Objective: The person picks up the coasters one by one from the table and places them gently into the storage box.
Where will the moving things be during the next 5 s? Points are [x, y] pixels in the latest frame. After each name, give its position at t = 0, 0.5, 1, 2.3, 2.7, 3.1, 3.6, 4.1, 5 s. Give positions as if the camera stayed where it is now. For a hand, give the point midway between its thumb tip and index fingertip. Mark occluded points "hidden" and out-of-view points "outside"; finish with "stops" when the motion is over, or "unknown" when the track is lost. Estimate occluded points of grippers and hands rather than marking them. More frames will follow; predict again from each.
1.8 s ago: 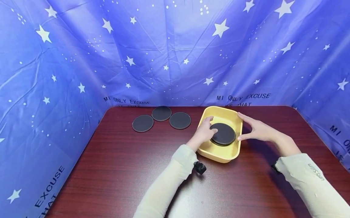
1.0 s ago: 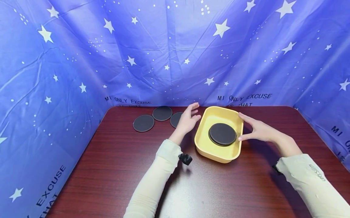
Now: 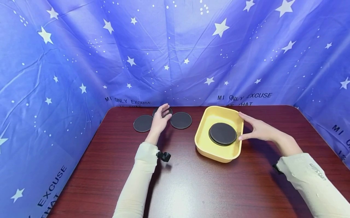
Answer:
left hand: [172, 109] [162, 112] [152, 117] [140, 121] [139, 122] [140, 123] [143, 124] [145, 124] [133, 124]

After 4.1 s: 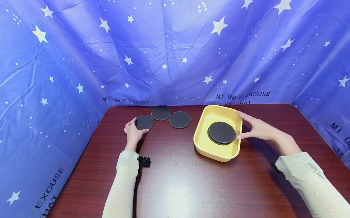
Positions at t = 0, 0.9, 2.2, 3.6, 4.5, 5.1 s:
round black coaster: [144, 123] [136, 122] [144, 120] [160, 117] [177, 117] [192, 119]
left hand: [143, 124] [132, 124] [137, 122] [154, 119] [169, 117] [183, 117]

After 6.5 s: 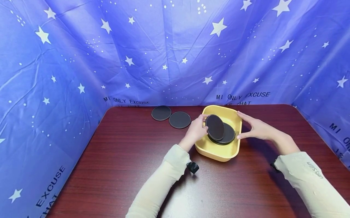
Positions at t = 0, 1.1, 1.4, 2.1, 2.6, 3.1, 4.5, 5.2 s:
round black coaster: [215, 127] [222, 133] stops
left hand: [210, 122] [218, 128] [218, 124] [201, 106] [180, 99] [164, 99] [159, 113] [160, 113]

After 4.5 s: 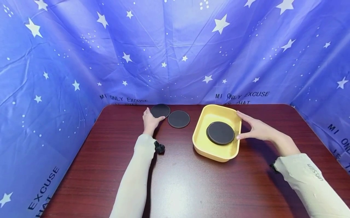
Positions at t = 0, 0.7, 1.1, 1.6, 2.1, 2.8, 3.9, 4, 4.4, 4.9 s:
round black coaster: [160, 111] [160, 111] [154, 111] [152, 111] [152, 113] [154, 113] [165, 111] [166, 111] [172, 113] [180, 114]
left hand: [157, 112] [159, 112] [153, 113] [149, 112] [147, 114] [149, 114] [158, 111] [160, 111] [165, 112] [174, 113]

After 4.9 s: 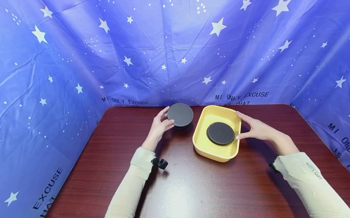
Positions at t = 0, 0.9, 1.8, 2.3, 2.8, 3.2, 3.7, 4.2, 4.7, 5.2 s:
round black coaster: [180, 114] [201, 120] [213, 126] [220, 131] stops
left hand: [174, 114] [192, 116] [207, 119] [213, 124] [214, 123] [208, 114] [198, 108] [187, 108] [181, 112] [178, 116]

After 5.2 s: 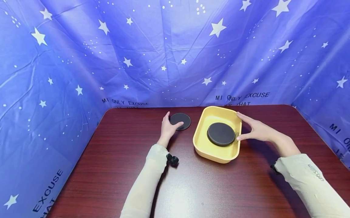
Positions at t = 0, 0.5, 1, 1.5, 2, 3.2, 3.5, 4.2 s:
round black coaster: [180, 121] [180, 122] [182, 122] [184, 125] [184, 119] [208, 123] [214, 127] [223, 133]
left hand: [178, 117] [180, 121] [181, 119] [181, 119] [179, 113] [201, 114] [208, 118] [216, 124]

